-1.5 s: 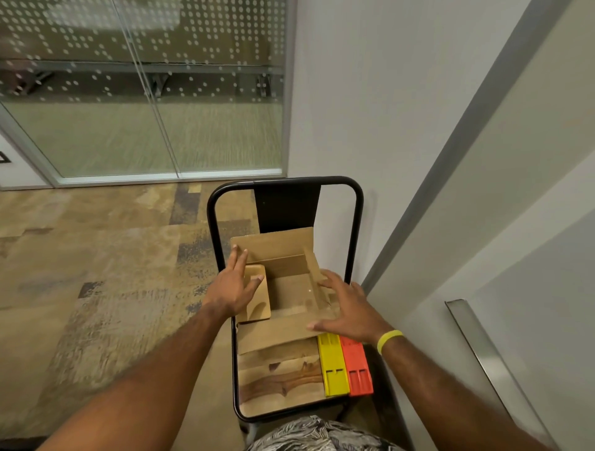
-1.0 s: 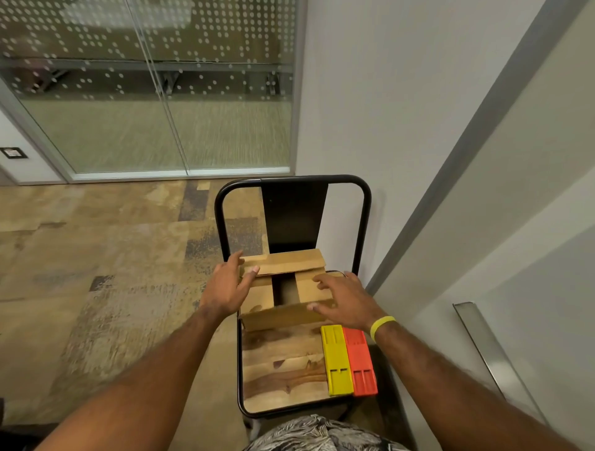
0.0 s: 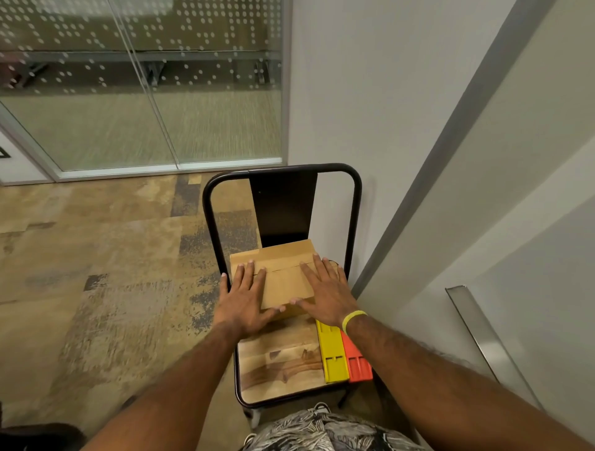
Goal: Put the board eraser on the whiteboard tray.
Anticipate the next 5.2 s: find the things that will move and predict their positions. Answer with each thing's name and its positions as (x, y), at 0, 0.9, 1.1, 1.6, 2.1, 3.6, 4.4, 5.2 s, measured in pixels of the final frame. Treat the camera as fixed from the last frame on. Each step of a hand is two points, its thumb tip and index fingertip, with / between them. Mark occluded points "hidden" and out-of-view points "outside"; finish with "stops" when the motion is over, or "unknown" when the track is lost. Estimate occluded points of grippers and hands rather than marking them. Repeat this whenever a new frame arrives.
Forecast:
yellow board eraser: (332, 352) (332, 352) (332, 352) (334, 345) (328, 353) (360, 370) (427, 386) (461, 401)
red board eraser: (356, 354) (356, 354) (356, 354) (358, 342) (357, 342) (436, 398) (561, 406) (571, 415)
left hand: (284, 302)/(260, 265) (336, 379)/(323, 328) (342, 376)/(326, 327) (348, 370)/(337, 325) (337, 352)/(317, 331) (375, 381)/(365, 349) (440, 398)/(433, 364) (461, 426)/(467, 374)
right hand: (293, 298)/(304, 260) (339, 369)/(358, 322) (336, 382)/(354, 325) (345, 379)/(349, 327) (339, 355)/(350, 329) (421, 405)/(440, 383) (536, 418)/(545, 400) (471, 425)/(481, 386)

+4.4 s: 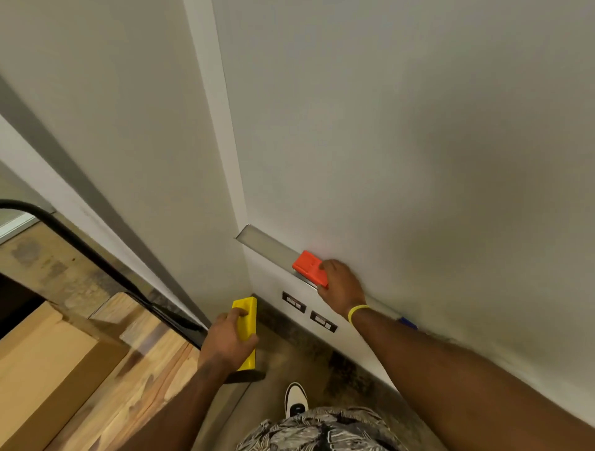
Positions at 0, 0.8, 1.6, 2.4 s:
yellow board eraser: (245, 334) (270, 323) (274, 248) (264, 243)
left hand: (258, 334)/(244, 311) (278, 341)/(267, 297) (241, 313)/(238, 281) (228, 316)/(225, 288)
right hand: (321, 286)/(321, 269) (287, 332)/(281, 297) (283, 266)/(285, 251) (276, 261)/(283, 250)

